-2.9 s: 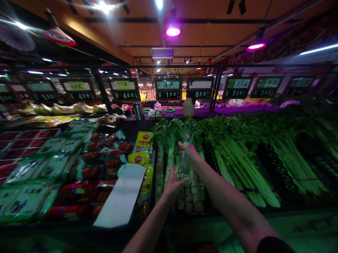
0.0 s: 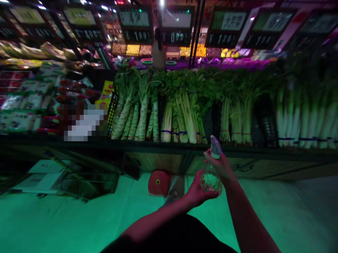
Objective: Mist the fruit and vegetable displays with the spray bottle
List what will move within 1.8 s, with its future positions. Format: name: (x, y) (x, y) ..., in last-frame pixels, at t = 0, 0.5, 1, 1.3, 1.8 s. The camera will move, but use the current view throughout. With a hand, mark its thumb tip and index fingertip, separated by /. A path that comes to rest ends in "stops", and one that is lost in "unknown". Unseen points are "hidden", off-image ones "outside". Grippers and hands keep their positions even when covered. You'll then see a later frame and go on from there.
clear plastic spray bottle: (212, 174) (172, 156) (195, 153) (179, 145) (181, 135)
left hand: (220, 195)/(207, 172) (179, 167)/(171, 158) (194, 166)/(191, 155) (181, 154)/(177, 147) (183, 143)/(181, 137)
right hand: (203, 152)/(206, 154) (161, 142)/(167, 142) unknown

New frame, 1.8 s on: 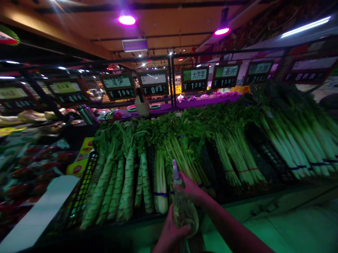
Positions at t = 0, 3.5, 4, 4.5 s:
clear plastic spray bottle: (183, 204) hidden outside (302, 241)

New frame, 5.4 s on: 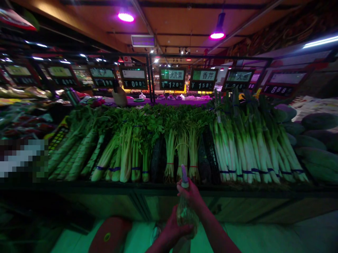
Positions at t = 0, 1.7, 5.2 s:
clear plastic spray bottle: (185, 208) (165, 173) (301, 242)
left hand: (190, 227)/(186, 207) (167, 180)/(164, 175) unknown
right hand: (172, 187)/(175, 185) (152, 159)/(157, 158) (278, 224)/(270, 206)

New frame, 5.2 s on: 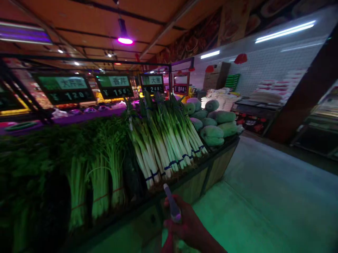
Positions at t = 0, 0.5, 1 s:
clear plastic spray bottle: (180, 232) (188, 212) (170, 210)
right hand: (163, 227)/(164, 207) (171, 209)/(170, 198) (149, 216)/(150, 204)

